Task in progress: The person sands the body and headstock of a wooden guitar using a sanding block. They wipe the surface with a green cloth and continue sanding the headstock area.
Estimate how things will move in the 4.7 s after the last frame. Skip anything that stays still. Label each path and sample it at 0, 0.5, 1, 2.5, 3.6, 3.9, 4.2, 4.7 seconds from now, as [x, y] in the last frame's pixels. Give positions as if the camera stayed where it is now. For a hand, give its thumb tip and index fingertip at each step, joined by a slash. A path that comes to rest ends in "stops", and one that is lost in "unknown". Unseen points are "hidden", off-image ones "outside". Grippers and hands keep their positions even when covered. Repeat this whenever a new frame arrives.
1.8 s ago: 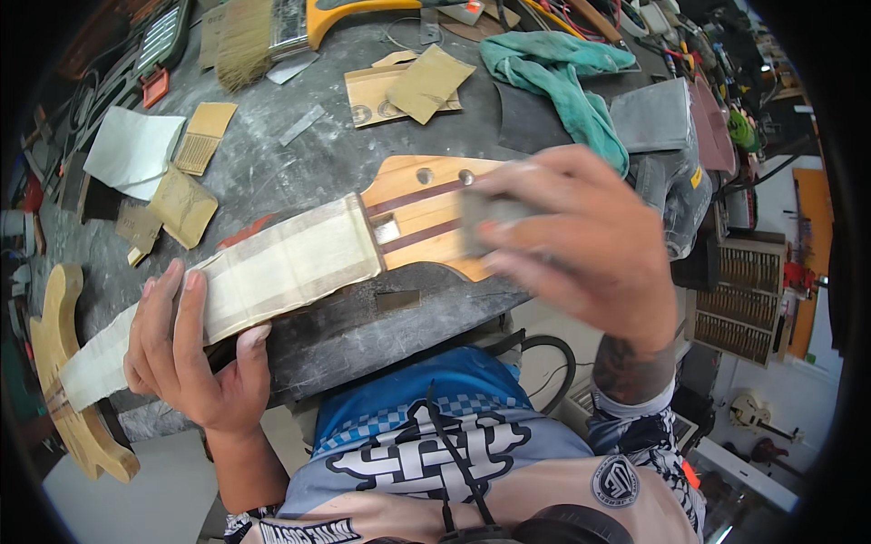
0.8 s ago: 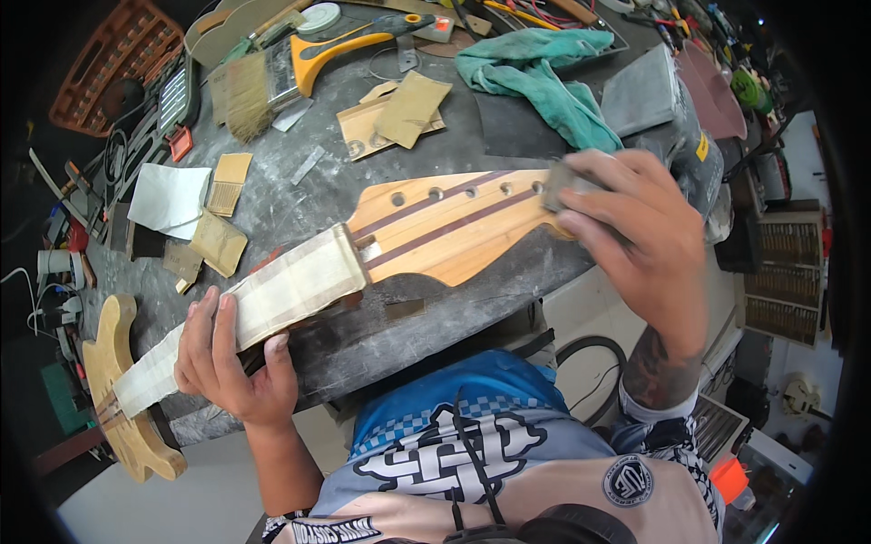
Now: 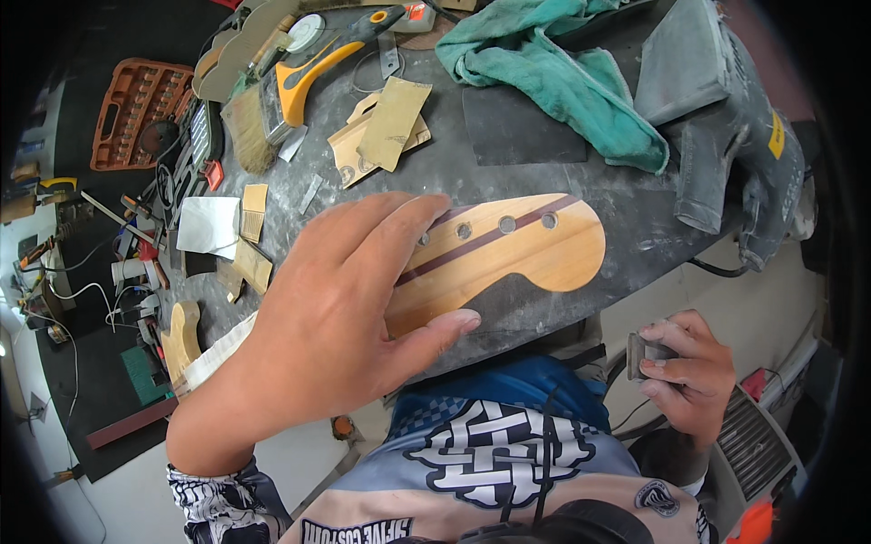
grey sanding block: [649, 356] [651, 348] [661, 329] stops
left hand: [458, 324]/[446, 197] [473, 309]/[496, 235] [423, 354]/[420, 255] [481, 243]/[462, 254] [454, 239]/[469, 234] [467, 228]/[458, 227] [494, 243]/[474, 228] [452, 227]/[482, 226]
right hand: [632, 396]/[645, 367] [651, 374]/[653, 352] [654, 335]/[653, 326] stops

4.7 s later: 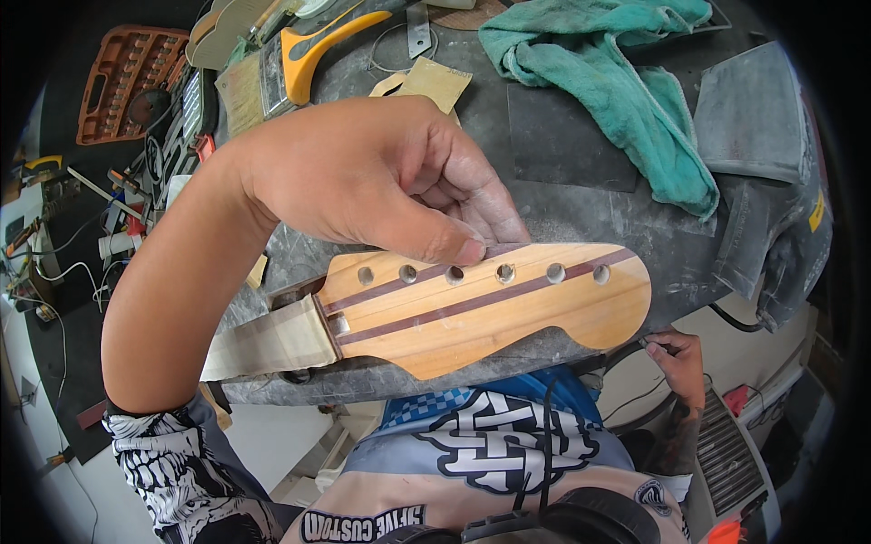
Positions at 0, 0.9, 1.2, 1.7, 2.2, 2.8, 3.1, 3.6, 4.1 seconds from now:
green cloth: [603, 75] [603, 75] [603, 75] [636, 84] [503, 285] [663, 300] [560, 277] [656, 277] [577, 183]
left hand: [495, 265]/[519, 253] [523, 270]/[514, 254] [499, 240]/[500, 237] [567, 74]/[586, 48] [418, 360]/[459, 278] [635, 259]/[633, 231] [506, 264]/[513, 226] [610, 235]/[602, 208] [602, 151]/[590, 136]

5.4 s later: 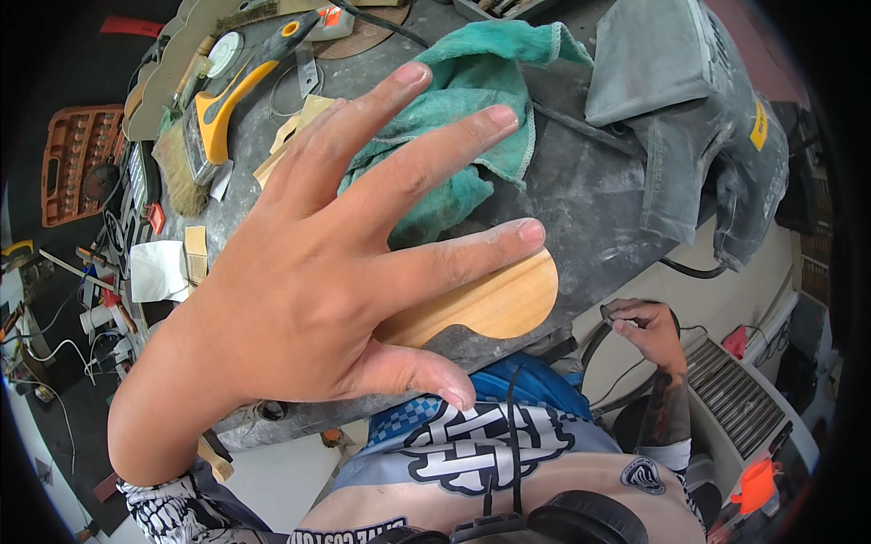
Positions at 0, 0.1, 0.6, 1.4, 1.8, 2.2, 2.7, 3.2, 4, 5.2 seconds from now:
grey sanding block: [615, 316] [615, 316] [617, 316] [447, 318] [456, 297] [424, 303] [415, 307] [382, 322] [429, 273] [439, 294]
left hand: [472, 366]/[495, 195] [469, 390]/[492, 210] [465, 377]/[498, 257] [326, 374]/[257, 285] [317, 349]/[270, 281] [312, 345]/[267, 279] [312, 345]/[268, 280] [313, 341]/[267, 280] [308, 370]/[283, 347] [318, 373]/[262, 301]
right hand: [615, 329]/[611, 318] [615, 329]/[612, 318] [616, 328]/[612, 318] [473, 361]/[433, 342] [477, 337]/[432, 310] [449, 342]/[402, 322] [435, 342]/[392, 326] [424, 354]/[375, 339] [486, 312]/[418, 298] [459, 330]/[407, 315]

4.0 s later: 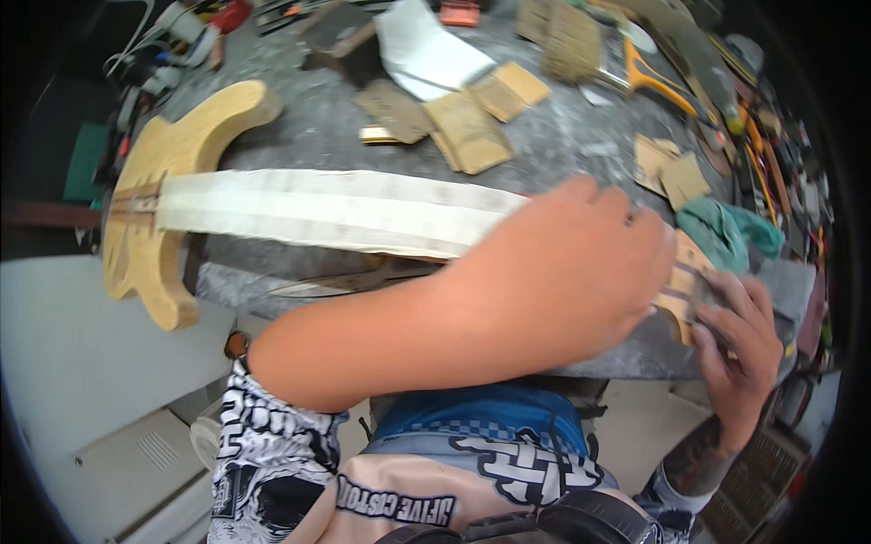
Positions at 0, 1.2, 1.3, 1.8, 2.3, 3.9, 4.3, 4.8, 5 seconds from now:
grey sanding block: [708, 299] [711, 312] [679, 299] [712, 306] [665, 297] [713, 317] [702, 311] [689, 324] [669, 306]
left hand: [627, 297]/[618, 262] [591, 304]/[642, 220] [585, 300]/[640, 220] [589, 301]/[645, 223] [599, 302]/[651, 215] [584, 319]/[617, 229] [596, 165]/[633, 137] [599, 205]/[640, 170] [605, 204]/[645, 171]
right hand: [703, 336]/[713, 307] [687, 337]/[703, 311] [675, 336]/[690, 307] [686, 334]/[701, 305] [661, 337]/[677, 302] [679, 333]/[695, 317] [674, 314]/[691, 299] [657, 331]/[683, 314] [658, 322]/[679, 312]

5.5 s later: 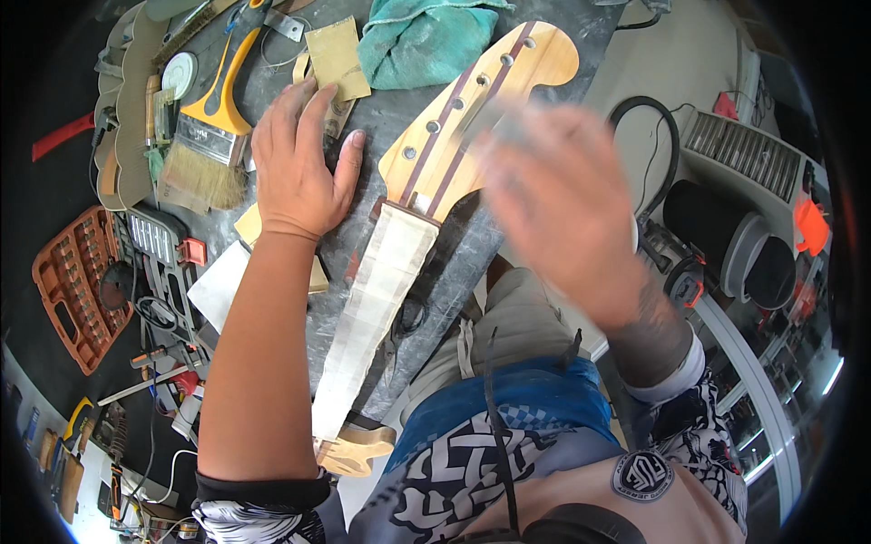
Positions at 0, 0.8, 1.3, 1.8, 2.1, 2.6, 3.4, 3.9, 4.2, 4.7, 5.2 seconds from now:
grey sanding block: [497, 133] [518, 95] [509, 113] [533, 86] [519, 71] [485, 93] [461, 142] [497, 95] [519, 73] [452, 160] [511, 75]
left hand: [358, 133]/[333, 84] [357, 136]/[337, 84] [352, 132]/[332, 81] [350, 129]/[330, 80] [348, 129]/[326, 82] [340, 130]/[321, 84] unknown
right hand: [501, 160]/[496, 138] [508, 151]/[503, 130] [511, 151]/[507, 133] [517, 141]/[507, 126] [523, 105]/[520, 85] [495, 142]/[483, 125] [486, 153]/[477, 138] [489, 139]/[491, 121] [484, 152]/[482, 134] [482, 168]/[476, 152] [520, 129]/[513, 102]

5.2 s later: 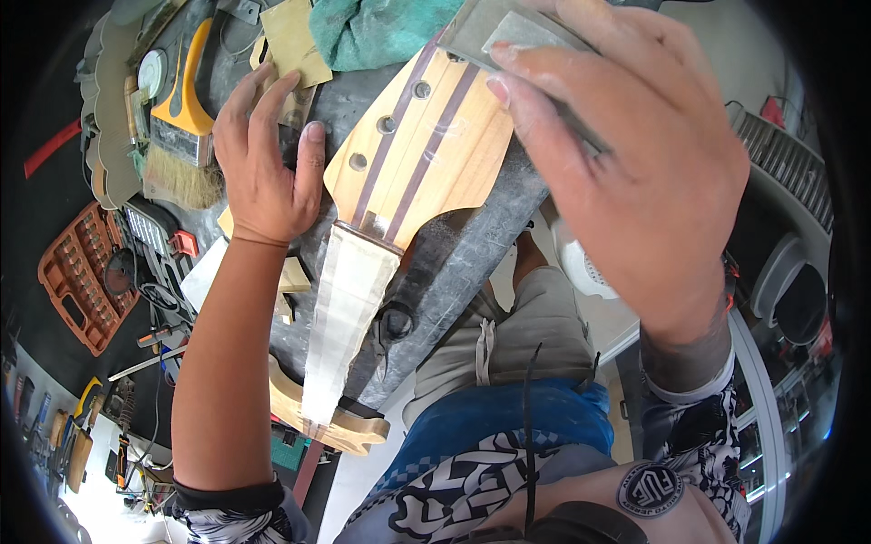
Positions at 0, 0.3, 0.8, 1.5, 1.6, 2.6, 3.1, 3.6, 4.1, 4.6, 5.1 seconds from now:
grey sanding block: [506, 44] [456, 99] [473, 82] [454, 103] [418, 167] [446, 145] [451, 141] [479, 88] [524, 49] [479, 156] [498, 82]
right hand: [521, 121]/[508, 84] [501, 139]/[492, 103] [489, 154]/[486, 125] [464, 191]/[462, 165] [454, 205]/[451, 179] [475, 209]/[477, 179] [460, 175]/[453, 139] [495, 131]/[488, 109] [547, 112]/[526, 92] [554, 154]/[506, 141] [549, 118]/[523, 115]

